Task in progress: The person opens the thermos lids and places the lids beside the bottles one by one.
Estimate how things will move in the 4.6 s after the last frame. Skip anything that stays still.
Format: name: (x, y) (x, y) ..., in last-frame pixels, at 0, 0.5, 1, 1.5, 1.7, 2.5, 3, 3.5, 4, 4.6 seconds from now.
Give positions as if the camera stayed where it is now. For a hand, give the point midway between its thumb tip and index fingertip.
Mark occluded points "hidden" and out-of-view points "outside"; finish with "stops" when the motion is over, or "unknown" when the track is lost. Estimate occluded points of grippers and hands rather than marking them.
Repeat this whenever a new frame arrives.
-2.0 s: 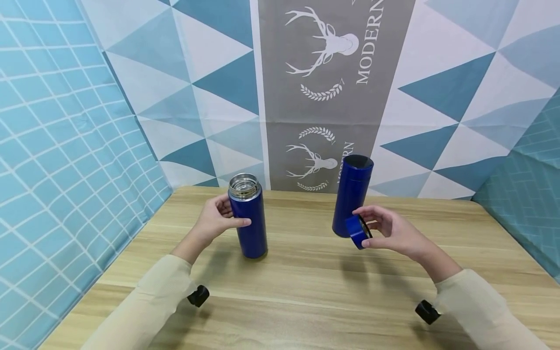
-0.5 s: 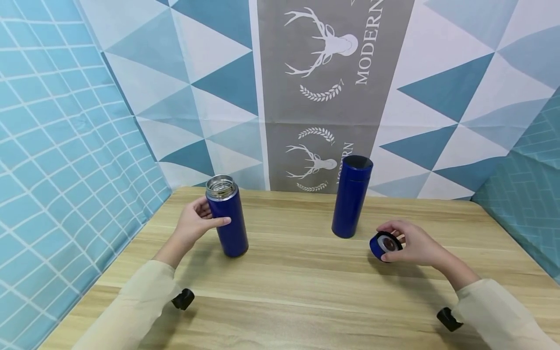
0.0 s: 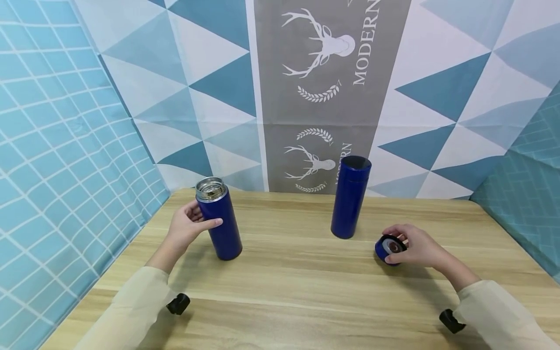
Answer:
left hand: (207, 210) (210, 212) (214, 219) stops
right hand: (381, 249) (384, 251) (382, 251) (378, 247) (376, 243) (367, 215) (362, 199) (357, 189) (354, 176) (348, 170)

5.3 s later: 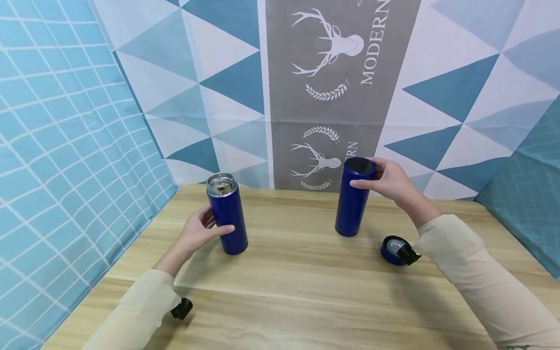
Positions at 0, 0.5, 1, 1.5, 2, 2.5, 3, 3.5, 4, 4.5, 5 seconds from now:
blue thermos bottle: (353, 200) (356, 206) (357, 206) (357, 207) (358, 209) (355, 212) (351, 217) (347, 219) (340, 225) (333, 231) (326, 235)
blue and black thermos lid: (359, 169) (360, 174) (361, 174) (360, 174) (361, 175) (358, 177) (354, 181) (352, 183) (345, 187) (338, 192) (331, 196)
left hand: (218, 214) (219, 218) (216, 213) (216, 215) (212, 236) (230, 263) (259, 250) (281, 230) (295, 229) (309, 240) (315, 237)
right hand: (351, 173) (352, 176) (352, 176) (353, 177) (353, 178) (350, 181) (346, 185) (345, 185) (338, 191) (332, 195) (324, 200)

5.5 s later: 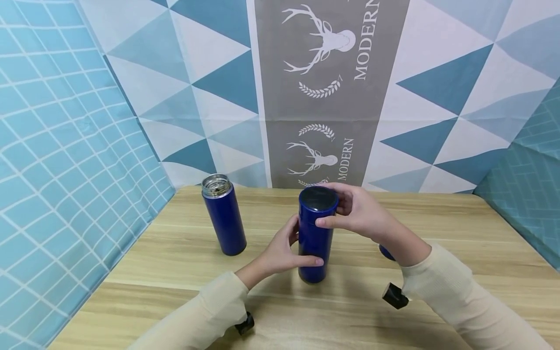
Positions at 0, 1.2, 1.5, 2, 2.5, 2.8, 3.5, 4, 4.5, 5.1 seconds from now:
left hand: (314, 235) (317, 238) (320, 240) (319, 243) (318, 251) stops

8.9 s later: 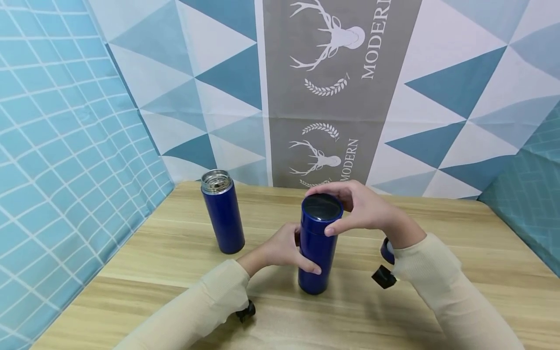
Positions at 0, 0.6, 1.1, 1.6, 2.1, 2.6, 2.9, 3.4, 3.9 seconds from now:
right hand: (312, 215) (313, 216) (313, 219) (316, 203) (310, 210) stops

